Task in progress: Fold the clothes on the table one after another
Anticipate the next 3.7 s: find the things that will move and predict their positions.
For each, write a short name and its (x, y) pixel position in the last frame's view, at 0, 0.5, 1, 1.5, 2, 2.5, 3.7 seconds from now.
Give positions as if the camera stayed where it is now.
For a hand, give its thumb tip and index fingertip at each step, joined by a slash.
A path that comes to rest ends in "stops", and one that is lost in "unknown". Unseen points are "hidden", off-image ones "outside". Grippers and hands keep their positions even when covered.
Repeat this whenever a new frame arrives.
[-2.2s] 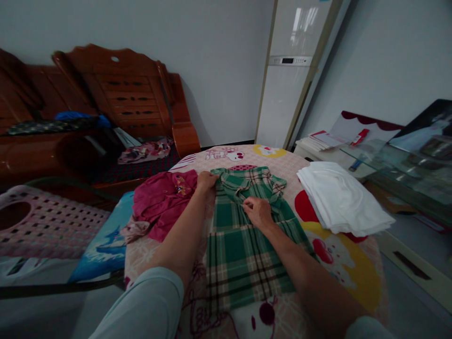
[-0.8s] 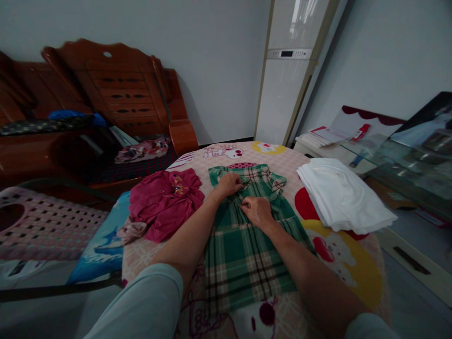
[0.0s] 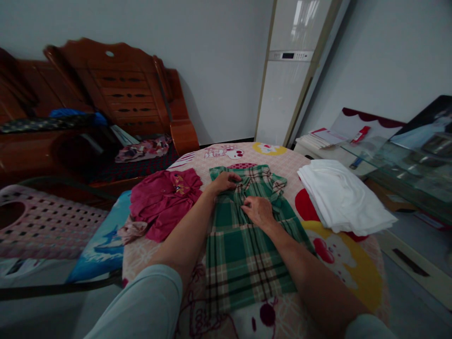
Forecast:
left hand: (235, 187)/(240, 182) (237, 183)/(240, 174) (238, 183)/(240, 176) (261, 182)/(267, 181) (267, 182)/(273, 178) (259, 174)/(256, 173) (252, 166)/(255, 164)
right hand: (242, 207)/(244, 206) (244, 208)/(246, 211) (289, 183)/(286, 186) (276, 189)/(276, 183) (277, 189)/(275, 185) (275, 187)/(269, 187) (279, 190)/(274, 188)

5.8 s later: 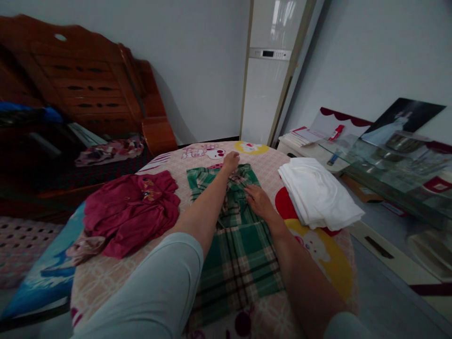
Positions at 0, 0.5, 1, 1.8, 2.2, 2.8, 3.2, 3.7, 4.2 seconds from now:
left hand: (237, 158)/(239, 155) (227, 178)/(227, 177) (228, 174)/(228, 175) (219, 187)/(222, 186) (232, 169)/(233, 169) (242, 170)/(238, 166) (237, 168)/(236, 166) unknown
right hand: (246, 196)/(240, 189) (247, 192)/(243, 189) (242, 202)/(240, 201) (247, 204)/(240, 203) (243, 193)/(244, 201) (242, 194)/(241, 198) stops

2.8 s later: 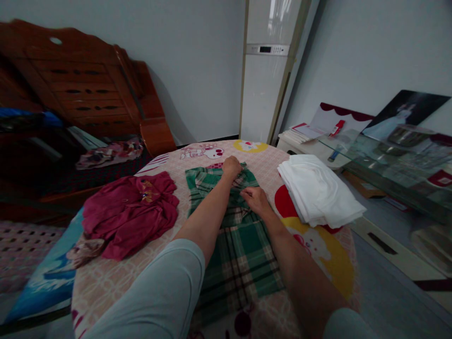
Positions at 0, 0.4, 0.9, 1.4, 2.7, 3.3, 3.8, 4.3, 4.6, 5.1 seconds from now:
right hand: (241, 193)/(240, 197) (242, 193)/(240, 197) (241, 194)/(239, 197) (241, 195)/(238, 197) (243, 194)/(240, 197) (248, 189)/(246, 192) (248, 190)/(246, 194) (234, 198)/(229, 196) (237, 194)/(232, 190) (239, 194)/(234, 189)

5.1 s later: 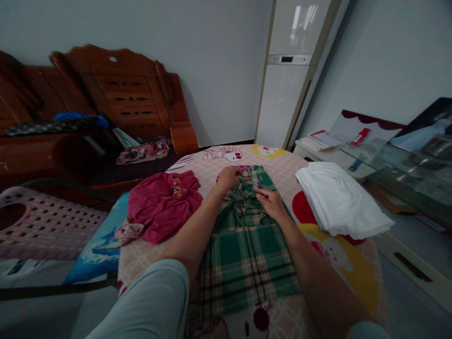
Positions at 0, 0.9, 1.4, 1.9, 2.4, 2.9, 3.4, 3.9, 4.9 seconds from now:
left hand: (239, 178)/(242, 177) (234, 179)/(243, 175) (237, 178)/(241, 177) (223, 170)/(230, 171) (214, 168)/(218, 168) (218, 168)/(219, 166) unknown
right hand: (257, 195)/(252, 190) (269, 188)/(266, 187) (253, 195)/(249, 192) (252, 196)/(247, 185) (246, 202)/(245, 185) (246, 204)/(243, 198) (258, 194)/(254, 197) (263, 191)/(259, 192) (269, 187)/(267, 187)

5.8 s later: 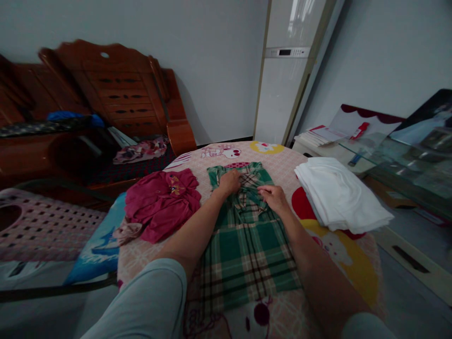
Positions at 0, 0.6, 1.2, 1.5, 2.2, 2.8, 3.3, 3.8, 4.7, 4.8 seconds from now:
left hand: (237, 182)/(243, 176) (254, 168)/(252, 168) (257, 164)/(257, 164) (256, 161)/(258, 156) (227, 192)/(232, 190) (235, 196)/(238, 186) (232, 190)/(234, 187) (232, 238)/(233, 226) (235, 240)/(236, 231) (237, 239)/(236, 234)
right hand: (261, 191)/(256, 189) (262, 191)/(256, 189) (262, 190)/(256, 188) (278, 181)/(274, 179) (260, 203)/(265, 205) (253, 201)/(252, 199) (256, 200)/(253, 198) (281, 225)/(272, 219) (281, 230)/(279, 227) (279, 230)/(280, 229)

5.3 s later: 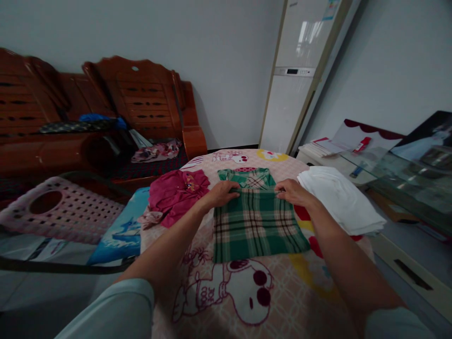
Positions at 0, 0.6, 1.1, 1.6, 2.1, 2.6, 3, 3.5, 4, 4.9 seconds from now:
green plaid dress: (254, 215) (251, 198) (250, 200) (251, 200) (251, 202) (252, 197) (256, 206) (255, 207) (250, 207) (251, 208)
left hand: (238, 195)/(239, 195) (232, 170)/(233, 168) (244, 194)/(247, 185) (238, 186)/(241, 178) (225, 178)/(223, 173) (225, 175)/(226, 171) (224, 206)/(232, 205) (226, 213)/(229, 212) (252, 204)/(257, 196) (245, 199)/(244, 195)
right hand: (280, 196)/(277, 198) (265, 166)/(263, 166) (266, 183)/(264, 182) (275, 179)/(274, 179) (267, 174)/(268, 170) (270, 169)/(270, 165) (285, 196)/(284, 194) (289, 199)/(287, 201) (267, 196)/(265, 196) (263, 199)/(260, 200)

